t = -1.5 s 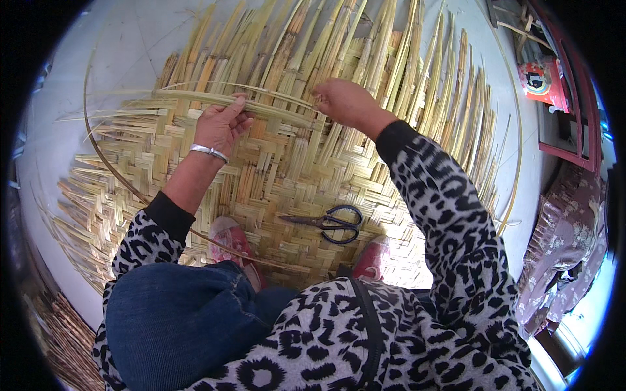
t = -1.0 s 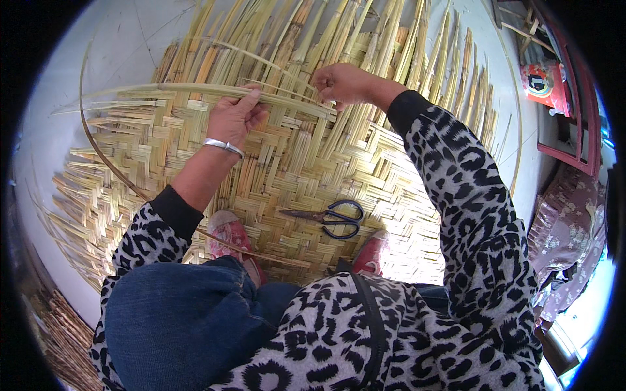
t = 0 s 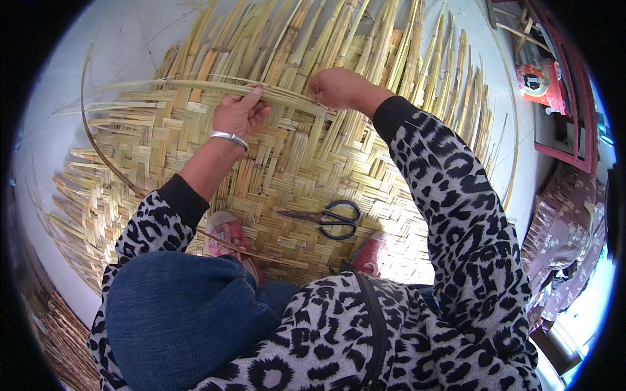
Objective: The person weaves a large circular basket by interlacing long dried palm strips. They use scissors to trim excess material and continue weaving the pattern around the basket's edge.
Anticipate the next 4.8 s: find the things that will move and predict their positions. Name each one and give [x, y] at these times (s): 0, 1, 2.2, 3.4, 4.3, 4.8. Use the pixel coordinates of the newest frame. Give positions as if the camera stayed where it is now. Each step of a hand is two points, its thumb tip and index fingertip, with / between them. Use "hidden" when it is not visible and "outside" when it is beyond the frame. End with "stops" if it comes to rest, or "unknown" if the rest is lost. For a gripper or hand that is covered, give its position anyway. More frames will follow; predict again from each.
pale split palm strips: [259, 94] [263, 95] [261, 84] [330, 88] [258, 85] [253, 90]
left hand: [257, 89]/[258, 87] [281, 95]/[281, 94] [280, 95]/[283, 93] [304, 84]/[298, 75] [248, 80]/[249, 74] [246, 84]/[245, 79]
right hand: [324, 96]/[320, 94] [317, 115]/[318, 100] [311, 110]/[314, 102] [322, 97]/[329, 103] [312, 106]/[313, 101] [312, 107]/[313, 101]

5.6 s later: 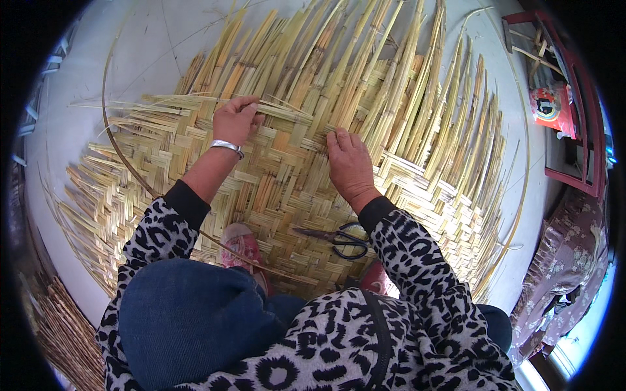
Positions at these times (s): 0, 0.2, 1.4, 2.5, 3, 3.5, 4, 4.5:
pale split palm strips: [269, 109] [266, 102] [249, 97] [268, 64] [253, 89] [238, 95] [228, 98] [244, 71]
left hand: [255, 104]/[259, 99] [250, 100]/[253, 94] [240, 102]/[243, 99] [286, 87]/[289, 77] [254, 79]/[260, 70] [230, 86]/[233, 81] [214, 90]/[218, 83] [231, 80]/[237, 72]
right hand: [336, 151]/[333, 136] [335, 139]/[333, 127] [288, 116]/[294, 108] [294, 112]/[296, 104] [292, 114]/[296, 107] [291, 112]/[298, 105] [274, 107]/[272, 94] [247, 94]/[256, 91]

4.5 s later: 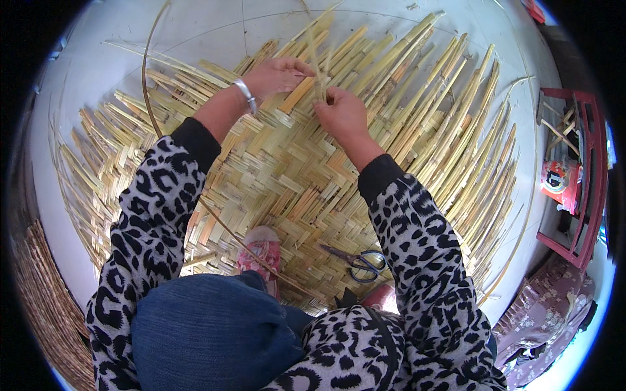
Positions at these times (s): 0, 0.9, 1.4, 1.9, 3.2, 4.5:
pale split palm strips: [319, 76] [319, 95] [289, 91] [280, 96] hidden hidden
long tan palm strip: [156, 129] [156, 129] [156, 129] [156, 129] [157, 53] [479, 260]
left hand: [303, 81]/[309, 74] [311, 96]/[314, 89] [298, 80]/[301, 75] [283, 92]/[286, 87] outside [421, 180]/[419, 172]
right hand: [315, 101]/[322, 100] [314, 103]/[322, 101] [313, 108]/[310, 99] [317, 128]/[316, 110] [374, 79]/[365, 51] [467, 279]/[475, 272]

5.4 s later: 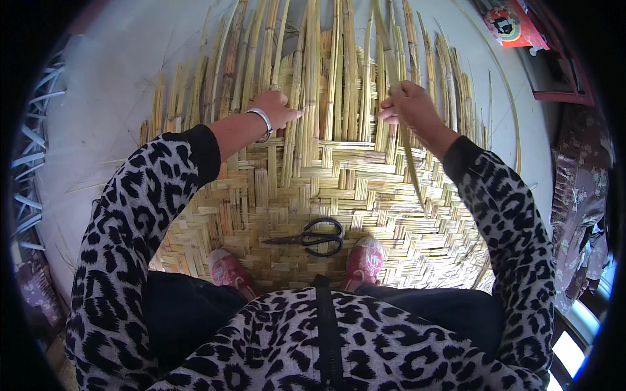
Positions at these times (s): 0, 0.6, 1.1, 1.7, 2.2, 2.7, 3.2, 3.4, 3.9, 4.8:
long tan palm strip: [401, 112] [341, 114] [342, 120] [331, 103] [292, 130] [272, 132] [263, 128] [265, 120] [280, 113] [287, 115]
left hand: [298, 113]/[283, 106] [291, 117]/[289, 108] [310, 104]/[304, 106] [242, 69]/[246, 59] [235, 129]/[237, 121] [240, 130]/[244, 122] [232, 126]/[237, 118] [238, 116]/[244, 110] [249, 107]/[241, 104] [272, 107]/[268, 104]
right hand: [392, 91]/[389, 97] [323, 94]/[326, 95] [335, 91]/[334, 91] [333, 105]/[334, 105] [338, 132]/[346, 131] [326, 129]/[325, 118] [278, 131]/[278, 121] [272, 126]/[280, 122] [282, 117]/[292, 117] [282, 122]/[293, 121]

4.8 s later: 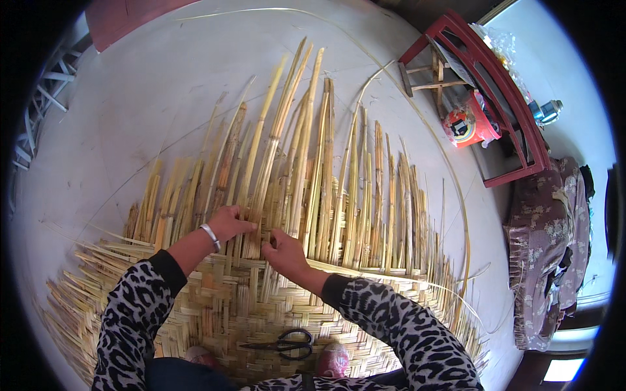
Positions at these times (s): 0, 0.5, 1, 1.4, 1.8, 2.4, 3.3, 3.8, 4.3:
long tan palm strip: [272, 242] [259, 246] [237, 251] [223, 244] [234, 238] [238, 236] [239, 234] [227, 241] [224, 246]
left hand: [255, 227]/[251, 222] [208, 212]/[210, 204] [184, 241]/[185, 234] [187, 227]/[192, 218] [214, 212]/[205, 199] [214, 200]/[198, 200] [218, 224]/[208, 221] [199, 205]/[200, 192] [166, 232]/[168, 221]
right hand: [264, 244]/[273, 243] [261, 249]/[262, 242] [245, 252]/[241, 245] [216, 247]/[224, 244] [224, 240]/[232, 236] [227, 238]/[237, 238] [228, 237]/[239, 238] [225, 247]/[225, 234] [227, 246]/[229, 239]

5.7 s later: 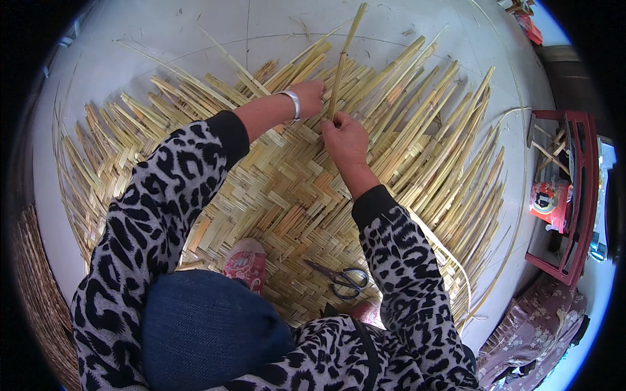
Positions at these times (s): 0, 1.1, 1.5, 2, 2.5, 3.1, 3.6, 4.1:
long tan palm strip: [329, 125] [323, 133] [322, 141] [330, 144] [343, 152] [351, 167] [356, 170] [359, 178]
left hand: [318, 102]/[321, 94] [288, 97]/[289, 92] [278, 99]/[277, 90] [285, 110]/[285, 104] [289, 101]/[287, 97] [282, 104]/[275, 96] [286, 106]/[276, 98] [324, 169]/[354, 145]
right hand: [325, 121]/[329, 125] [324, 132]/[324, 124] [321, 147]/[318, 138] [393, 186]/[391, 177] [434, 244]/[439, 231] [429, 231]/[433, 235] [436, 238]/[440, 244] [429, 228]/[429, 229]

